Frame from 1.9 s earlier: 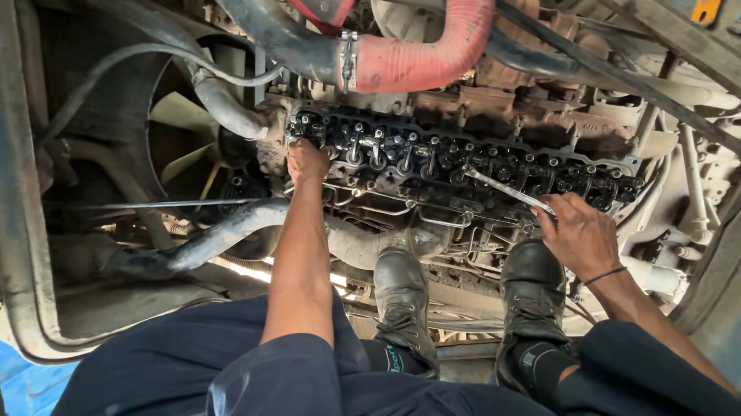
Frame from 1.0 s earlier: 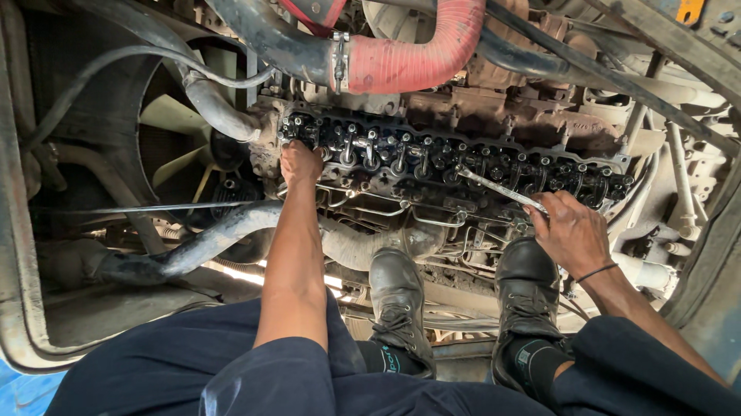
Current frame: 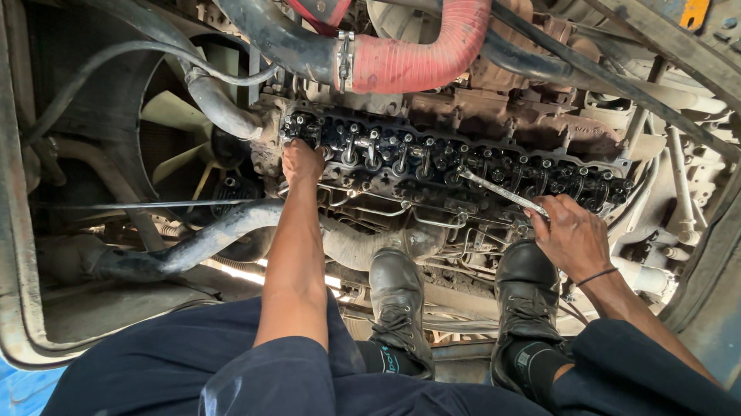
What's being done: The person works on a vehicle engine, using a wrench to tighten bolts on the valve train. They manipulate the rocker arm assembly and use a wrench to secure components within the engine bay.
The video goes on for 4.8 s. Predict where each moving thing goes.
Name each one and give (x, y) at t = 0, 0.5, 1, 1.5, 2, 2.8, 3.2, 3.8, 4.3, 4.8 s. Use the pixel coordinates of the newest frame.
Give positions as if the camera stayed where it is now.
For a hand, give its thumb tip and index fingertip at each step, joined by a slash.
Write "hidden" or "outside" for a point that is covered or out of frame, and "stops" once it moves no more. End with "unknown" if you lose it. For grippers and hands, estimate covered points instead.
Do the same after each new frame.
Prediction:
silver combination wrench: (505, 193) (505, 193) (506, 193) (504, 192) (507, 191) (545, 196) (550, 199) (559, 198) (625, 195) (638, 201)
left hand: (324, 148)/(303, 150) (324, 148)/(305, 151) (324, 147)/(305, 151) (329, 139)/(298, 130) (376, 147)/(340, 134) (377, 147)/(343, 137) (377, 148)/(344, 138) (378, 149)/(343, 139) (370, 148)/(337, 142) (370, 147)/(333, 139)
right hand: (533, 215)/(541, 202) (534, 215)/(541, 204) (533, 215)/(542, 205) (533, 215)/(541, 204) (533, 213)/(539, 203) (566, 221)/(574, 212) (570, 222)/(579, 212) (580, 221)/(590, 213) (640, 218)/(654, 214) (654, 227)/(672, 224)

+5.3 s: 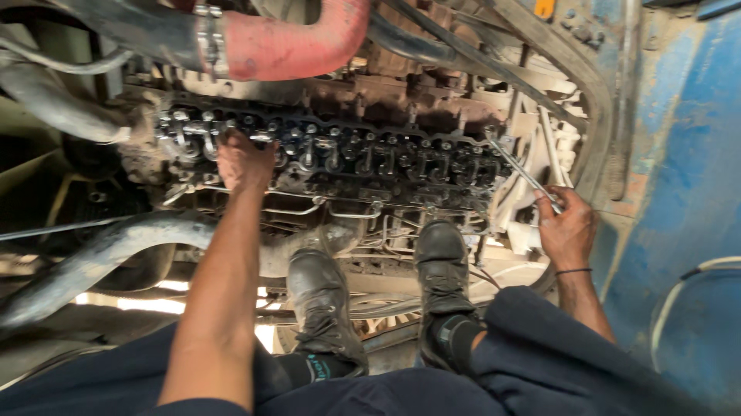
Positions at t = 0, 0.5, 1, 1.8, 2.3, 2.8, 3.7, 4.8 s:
silver combination wrench: (523, 173) (523, 176) (520, 177) (517, 175) (516, 172) (523, 162) (531, 177) (515, 189)
left hand: (279, 142)/(232, 132) (282, 144)/(237, 133) (282, 142)/(238, 132) (278, 140)/(236, 134) (279, 143)/(235, 136) (278, 142)/(235, 133) (225, 141)/(200, 144) (220, 147)/(192, 152)
right hand: (540, 194)/(551, 189) (538, 197)/(549, 194) (536, 197)/(546, 192) (531, 195)/(542, 190) (532, 194)/(546, 187) (538, 187)/(551, 184) (544, 199)/(558, 197) (531, 214)/(542, 205)

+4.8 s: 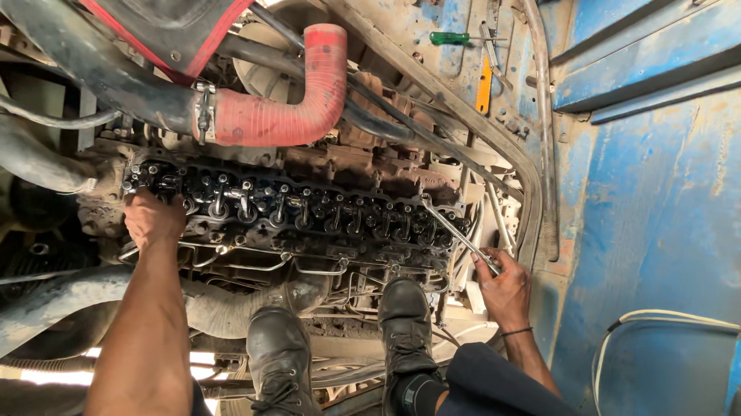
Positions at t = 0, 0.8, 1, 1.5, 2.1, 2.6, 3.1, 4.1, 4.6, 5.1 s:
silver combination wrench: (461, 237) (461, 237) (460, 237) (461, 237) (460, 235) (460, 234) (459, 234) (517, 225) (527, 198) (506, 149)
left hand: (182, 197)/(151, 201) (180, 195)/(150, 202) (180, 196)/(152, 203) (181, 196)/(151, 201) (181, 195)/(153, 203) (181, 195)/(151, 201) (181, 195)/(152, 202) (355, 204)/(351, 190) (421, 216)/(420, 202) (501, 182)/(497, 199)
right hand: (476, 258)/(484, 250) (476, 259)/(482, 252) (476, 259)/(482, 253) (475, 258)/(482, 251) (474, 257)/(482, 252) (474, 255)/(482, 249) (474, 257)/(481, 250) (523, 261)/(517, 263) (532, 257)/(517, 265) (493, 221)/(493, 228)

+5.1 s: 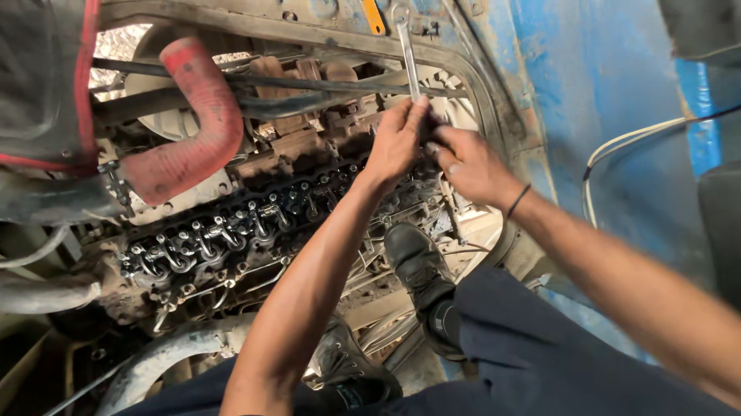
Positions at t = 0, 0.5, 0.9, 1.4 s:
left hand: (423, 103)/(434, 120) (379, 159)/(364, 163) (364, 143)/(354, 146) (361, 131)/(363, 103)
right hand: (432, 148)/(439, 153) (439, 154)/(444, 146) (408, 152)/(404, 145) (410, 148)/(403, 143)

